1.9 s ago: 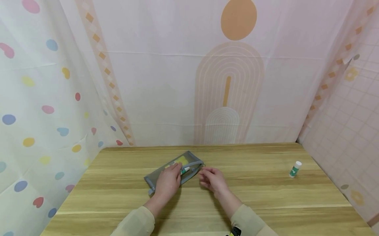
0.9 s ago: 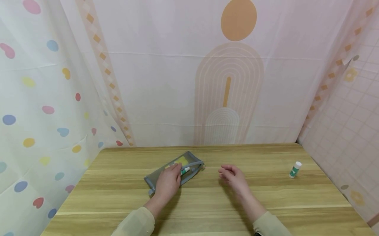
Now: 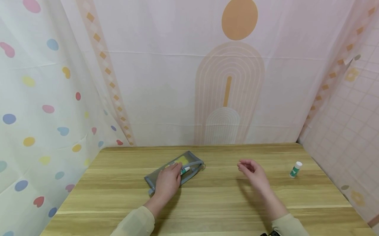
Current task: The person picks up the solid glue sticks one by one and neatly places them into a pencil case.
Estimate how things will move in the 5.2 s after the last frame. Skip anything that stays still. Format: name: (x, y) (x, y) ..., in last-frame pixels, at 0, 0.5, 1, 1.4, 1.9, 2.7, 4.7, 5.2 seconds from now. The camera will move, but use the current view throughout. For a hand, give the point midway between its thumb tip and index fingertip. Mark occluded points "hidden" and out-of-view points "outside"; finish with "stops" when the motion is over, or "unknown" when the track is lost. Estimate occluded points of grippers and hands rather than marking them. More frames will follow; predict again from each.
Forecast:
green and white glue stick: (296, 170) (296, 170) (296, 170) (296, 170) (296, 170) (296, 170) (294, 171) (286, 169)
right hand: (230, 163) (248, 162) (258, 163) (265, 166) (283, 166) (300, 165) (287, 165) (278, 164)

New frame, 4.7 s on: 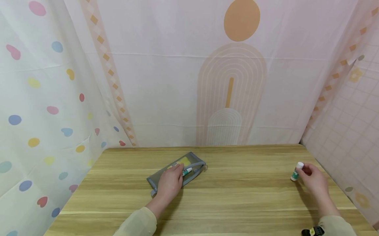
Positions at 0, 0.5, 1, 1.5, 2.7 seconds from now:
green and white glue stick: (297, 172) (288, 170) (272, 168) (255, 168) hidden
right hand: (289, 166) (281, 165) (265, 163) (248, 163) unknown

